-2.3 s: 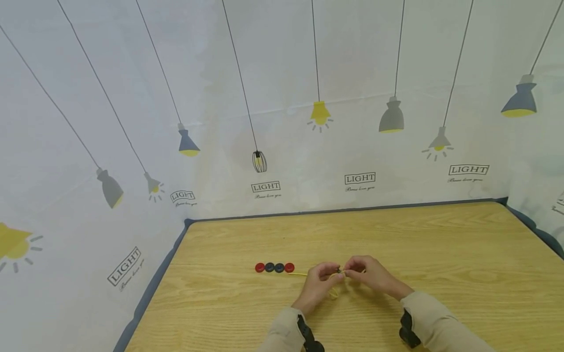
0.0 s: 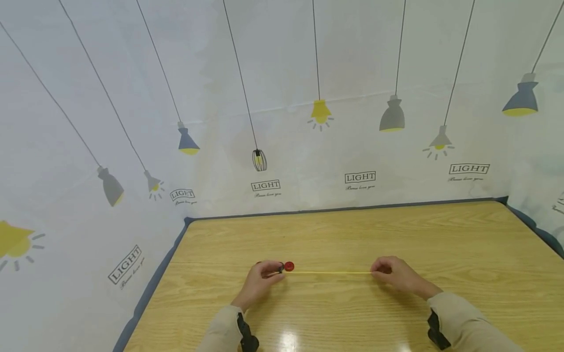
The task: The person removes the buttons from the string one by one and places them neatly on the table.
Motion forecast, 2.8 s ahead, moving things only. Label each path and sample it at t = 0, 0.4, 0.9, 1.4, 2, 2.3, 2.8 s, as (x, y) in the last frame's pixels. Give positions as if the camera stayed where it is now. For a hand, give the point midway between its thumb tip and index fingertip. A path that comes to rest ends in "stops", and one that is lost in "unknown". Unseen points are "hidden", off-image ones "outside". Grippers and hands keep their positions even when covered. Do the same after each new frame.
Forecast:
black button: (280, 270) (274, 272) (268, 274) (254, 268) (248, 266) stops
left hand: (283, 265) (278, 267) (272, 268) (259, 263) (254, 262) stops
right hand: (367, 268) (369, 269) (373, 270) (379, 268) stops

